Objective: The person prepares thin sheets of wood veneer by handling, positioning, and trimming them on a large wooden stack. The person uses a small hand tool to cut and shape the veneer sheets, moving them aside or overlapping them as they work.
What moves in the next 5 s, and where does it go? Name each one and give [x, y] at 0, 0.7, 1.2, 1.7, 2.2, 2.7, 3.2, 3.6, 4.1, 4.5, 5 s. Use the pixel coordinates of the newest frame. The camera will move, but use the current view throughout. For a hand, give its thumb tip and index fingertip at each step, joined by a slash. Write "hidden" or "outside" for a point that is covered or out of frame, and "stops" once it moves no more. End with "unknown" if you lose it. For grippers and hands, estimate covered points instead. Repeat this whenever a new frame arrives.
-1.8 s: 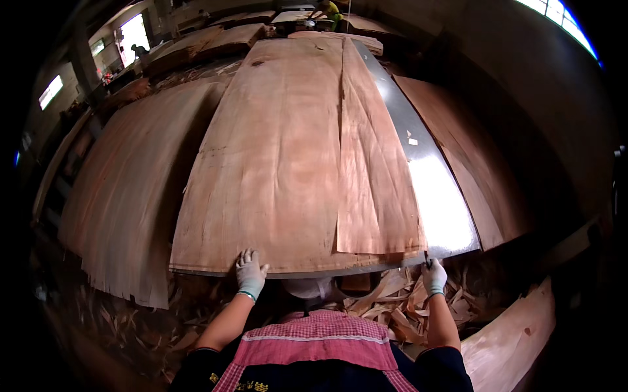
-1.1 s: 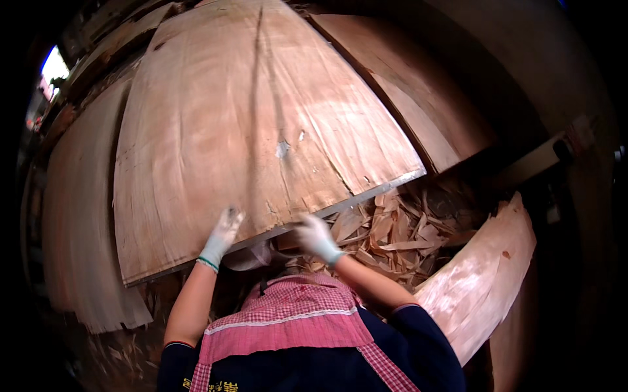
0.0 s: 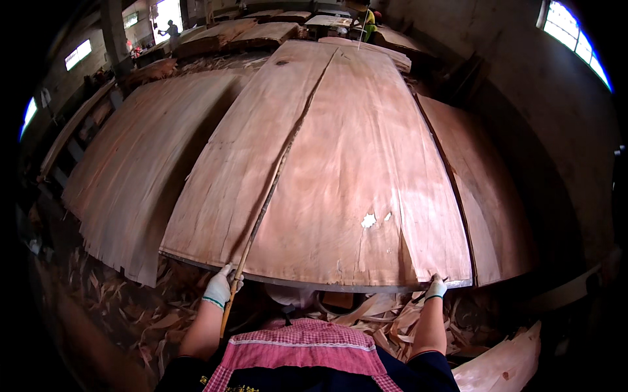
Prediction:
long thin bamboo stick: [276, 174] [278, 168] [266, 187] [265, 142] [307, 130] stops
small dark trimming knife: [433, 278] hidden hidden [369, 352] outside outside outside hidden hidden hidden hidden
short glossy veneer sheet: [500, 367] [500, 367] [500, 367] [500, 367] [500, 367] [500, 367] [500, 367] [500, 367] outside outside outside
left hand: [227, 261]/[237, 269] [238, 263]/[239, 265] [243, 289]/[242, 296] [246, 187]/[243, 173] [309, 243]/[312, 228] [347, 294]/[350, 284] [345, 318]/[347, 310] [329, 321]/[332, 316] outside outside [424, 377]/[422, 375]
right hand: [435, 272]/[434, 276] [430, 276]/[434, 275] [436, 301]/[437, 303] [363, 344]/[360, 344] outside outside outside unknown

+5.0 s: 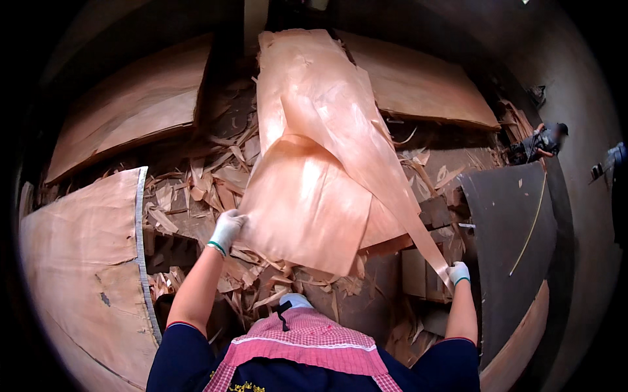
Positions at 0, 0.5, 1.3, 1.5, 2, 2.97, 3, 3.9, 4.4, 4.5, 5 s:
small dark trimming knife: hidden hidden hidden hidden [124, 296] [124, 261] [124, 264] [79, 338] [177, 319] [170, 313] [113, 263]
short glossy veneer sheet: [314, 176] [267, 166] [125, 328] [126, 314] [139, 347] [135, 315] [139, 319] [110, 322] [121, 318] [121, 323] [103, 313]
narrow veneer strip: [402, 211] [352, 173] [330, 154] [319, 154] [307, 159] stops
left hand: [244, 216]/[242, 219] [163, 172]/[164, 169] outside outside outside outside outside [160, 391]/[161, 387] [161, 388]/[164, 385] outside/[169, 390] [143, 370]/[142, 366]
right hand: [450, 268]/[453, 265] [371, 203]/[371, 189] [366, 181]/[369, 175] [313, 179]/[312, 178] [105, 291]/[116, 288] [103, 253]/[107, 255] [100, 248]/[104, 251] [81, 342]/[75, 337] [176, 326]/[177, 324] [172, 325]/[172, 322] [117, 276]/[120, 273]

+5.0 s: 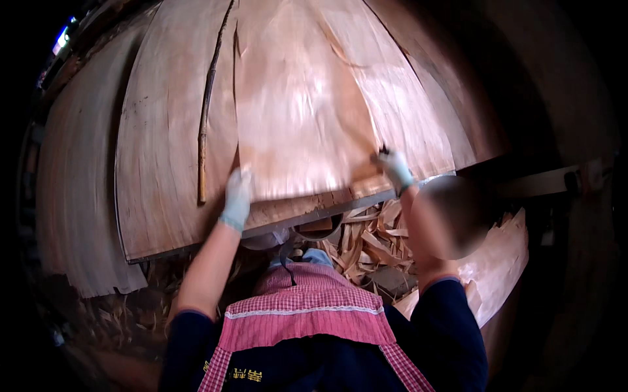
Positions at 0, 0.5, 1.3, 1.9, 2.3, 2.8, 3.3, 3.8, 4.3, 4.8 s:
small dark trimming knife: [384, 152] [411, 142] [408, 159] [374, 197] [305, 76] [301, 204] [362, 108] [356, 98] [424, 193] [393, 57]
short glossy veneer sheet: [299, 108] [331, 112] [339, 118] [334, 94] [334, 90] [334, 90] [334, 90] [334, 90] [334, 90] [320, 30]
left hand: [245, 175]/[249, 171] [287, 171]/[280, 170] [292, 191]/[284, 192] [309, 113]/[312, 100] [301, 78]/[308, 63] [308, 75]/[306, 62] [305, 79]/[307, 52] [296, 77]/[303, 57] [298, 77]/[304, 57] [315, 97]/[313, 97]
right hand: [370, 155]/[371, 157] [400, 150]/[403, 147] [400, 164]/[403, 164] [372, 200]/[375, 202] [304, 77]/[308, 85] [296, 214]/[305, 211] [361, 112]/[363, 111] [361, 103]/[364, 102] [419, 194]/[424, 189] [386, 67]/[387, 69]

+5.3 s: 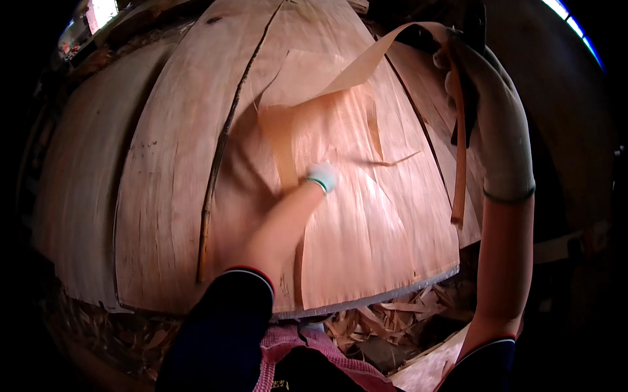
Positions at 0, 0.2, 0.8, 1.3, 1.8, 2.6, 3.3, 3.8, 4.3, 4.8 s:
small dark trimming knife: [471, 54] [432, 124] [271, 288] [368, 322] [396, 325] [317, 323] [348, 328] [347, 321] [355, 318] [352, 322]
short glossy veneer sheet: [319, 88] [294, 90] [215, 103] [208, 119] stops
white paper tape strip: hidden hidden hidden hidden hidden [297, 324] [317, 322] [315, 319] [319, 317] [313, 321]
left hand: [323, 171]/[324, 165] [264, 137]/[269, 131] [122, 127]/[123, 130] [233, 315]/[235, 306] [258, 342]/[256, 340] [319, 350]/[315, 349] outside/[305, 388] outside outside/[305, 391] outside/[309, 391]
right hand: [457, 45]/[434, 54] [397, 161]/[378, 144] [270, 301]/[276, 295] [356, 324]/[354, 328] [388, 325]/[382, 321] [314, 330]/[310, 328] [342, 332]/[343, 331] [339, 326]/[339, 327] [346, 321]/[346, 322] [344, 324]/[344, 325]

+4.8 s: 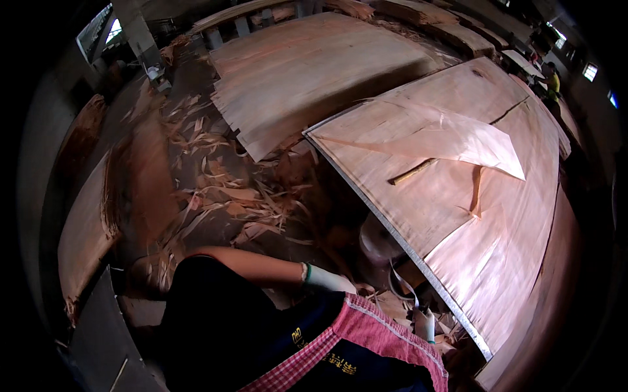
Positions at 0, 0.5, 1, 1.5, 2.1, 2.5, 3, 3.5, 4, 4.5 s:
small dark trimming knife: [422, 311] [422, 311] [426, 312] [433, 326] [435, 319] [426, 308] [418, 299] [398, 265] [485, 295] [543, 263]
white paper tape strip: [405, 284] [405, 285] [411, 288] [400, 276] [383, 259] [362, 239] [340, 218] [321, 200] [485, 284] [537, 256]
left hand: [358, 306]/[360, 307] [359, 304]/[360, 309] [370, 294]/[370, 296] [416, 314]/[417, 309] [435, 303]/[435, 301] [419, 288]/[416, 292] [414, 276]/[410, 278] [323, 187]/[321, 187] [490, 278]/[494, 272] [497, 230]/[499, 225]
right hand: [417, 306]/[415, 308] [415, 307]/[413, 308] [419, 308]/[416, 309] [427, 325]/[432, 319] [427, 324]/[435, 311] [442, 385]/[452, 381] [415, 292]/[415, 291] [392, 276]/[398, 270] [483, 291]/[479, 287] [542, 264]/[541, 265]

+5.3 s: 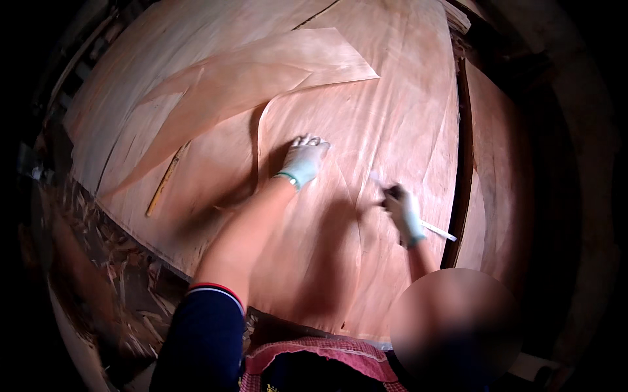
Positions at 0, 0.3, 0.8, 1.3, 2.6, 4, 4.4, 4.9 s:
small dark trimming knife: [392, 193] [451, 263] [251, 261] [267, 211] [381, 229] [386, 298] [374, 309] [351, 335]
white paper tape strip: [381, 184] [433, 252] [240, 265] [297, 255] [363, 216] [364, 282] [357, 301] [342, 328]
left hand: [318, 156]/[325, 147] [204, 177]/[203, 163] [223, 276]/[213, 257] [257, 235]/[252, 213] [351, 214]/[354, 199] [341, 286]/[351, 270] [354, 298]/[363, 277] [341, 331]/[354, 310]
right hand: [386, 194]/[386, 192] [444, 266]/[444, 261] [243, 268]/[244, 267] [262, 216]/[268, 212] [368, 227]/[371, 233] [376, 301]/[376, 302] [364, 313]/[363, 309] [343, 334]/[343, 333]

